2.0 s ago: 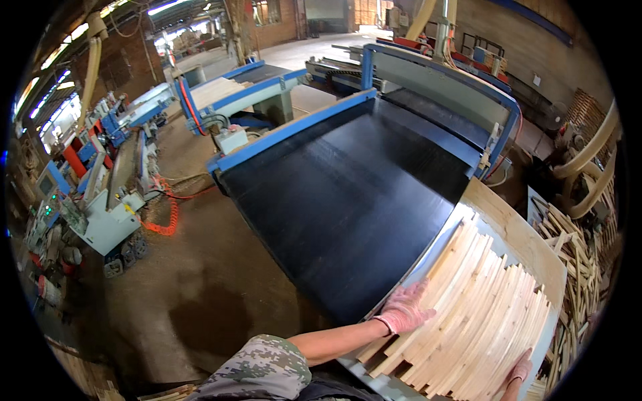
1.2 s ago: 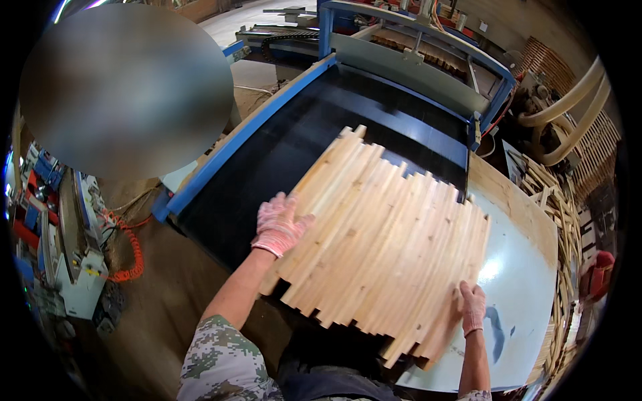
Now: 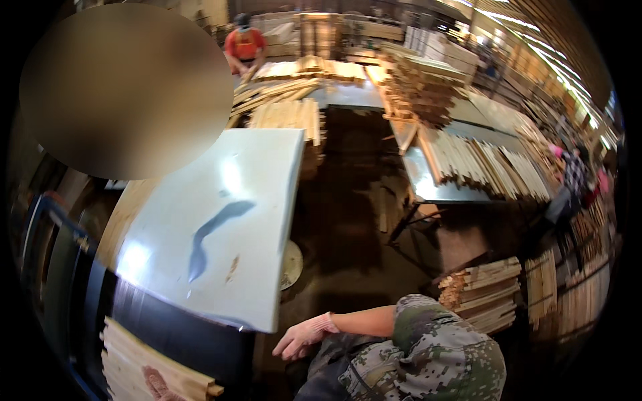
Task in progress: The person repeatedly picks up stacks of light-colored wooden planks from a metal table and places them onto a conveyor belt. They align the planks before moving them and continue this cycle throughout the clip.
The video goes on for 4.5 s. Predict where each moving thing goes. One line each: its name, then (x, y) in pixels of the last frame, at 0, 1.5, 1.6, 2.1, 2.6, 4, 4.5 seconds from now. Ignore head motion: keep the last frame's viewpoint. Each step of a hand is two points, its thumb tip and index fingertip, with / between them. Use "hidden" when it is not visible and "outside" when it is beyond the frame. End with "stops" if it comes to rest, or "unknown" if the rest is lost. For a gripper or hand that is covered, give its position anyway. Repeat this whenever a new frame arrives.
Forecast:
second bundle of pale planks: (461, 162) (461, 162) (461, 162) (461, 162) (453, 154) (438, 163) (436, 182)
thin pale wooden strip: (429, 155) (429, 155) (434, 112) (421, 141) (424, 143) hidden hidden
left hand: (150, 384)/(140, 380) (395, 163)/(386, 153) (399, 160)/(390, 149) (411, 176)/(404, 176) (420, 169)/(409, 170) (407, 172)/(396, 171) (411, 185)/(401, 191)
right hand: (287, 356)/(278, 358) (439, 264)/(435, 272) (441, 254)/(438, 264) (474, 189)/(482, 193) (476, 184)/(484, 190) (466, 187)/(469, 187) (462, 215)/(460, 218)

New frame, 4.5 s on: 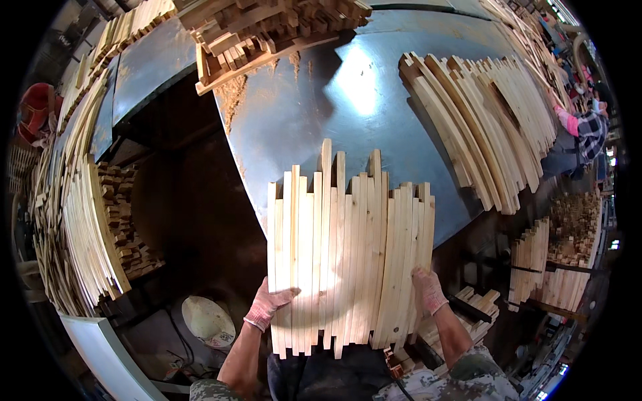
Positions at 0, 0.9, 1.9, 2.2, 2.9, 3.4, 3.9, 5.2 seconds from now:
second bundle of pale planks: (349, 259) (199, 320) outside outside outside hidden hidden outside
left hand: (294, 291)/(284, 274) (214, 368)/(193, 343) outside outside outside outside outside unknown
right hand: (414, 271)/(411, 272) (324, 249)/(320, 234) (143, 397)/(142, 390) (139, 400)/(139, 396) outside outside outside outside

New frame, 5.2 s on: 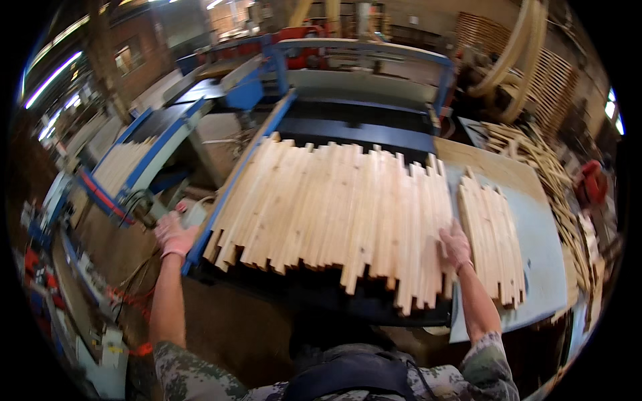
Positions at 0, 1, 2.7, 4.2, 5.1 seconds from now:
second bundle of pale planks: (406, 226) (424, 222) hidden hidden hidden
left hand: (193, 232)/(172, 214) (345, 400)/(359, 396) outside (573, 344)/(570, 345) (577, 332)/(572, 335)
right hand: (442, 233)/(457, 220) outside/(390, 399) outside (552, 372)/(547, 374) (579, 330)/(576, 332)

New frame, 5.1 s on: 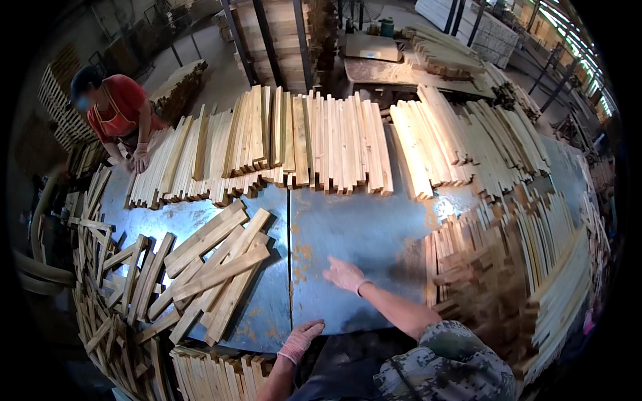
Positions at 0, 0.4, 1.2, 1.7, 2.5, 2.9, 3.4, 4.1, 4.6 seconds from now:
wide brownish plank: (300, 140) (300, 140) (286, 142) (322, 161) (320, 162) (320, 160) (317, 183) (417, 199) (569, 259)
yellowish wooden plank: (258, 123) (258, 123) (258, 123) (256, 119) (278, 128) (281, 133) (309, 182) (413, 195) (568, 250)
left hand: (321, 326)/(322, 322) (313, 297)/(314, 296) (296, 253)/(296, 250) (262, 160)/(246, 150) (285, 174)/(271, 162) (288, 180)/(272, 169) (322, 241)/(319, 239) (387, 292)/(387, 261) (549, 286)/(553, 262)
right hand: (326, 273)/(332, 260) (297, 188)/(311, 168) (279, 188)/(286, 179) (327, 220)/(337, 196) (328, 217)/(330, 203) (330, 214)/(334, 199) (321, 251)/(328, 238) (381, 291)/(391, 272) (384, 334)/(392, 323)

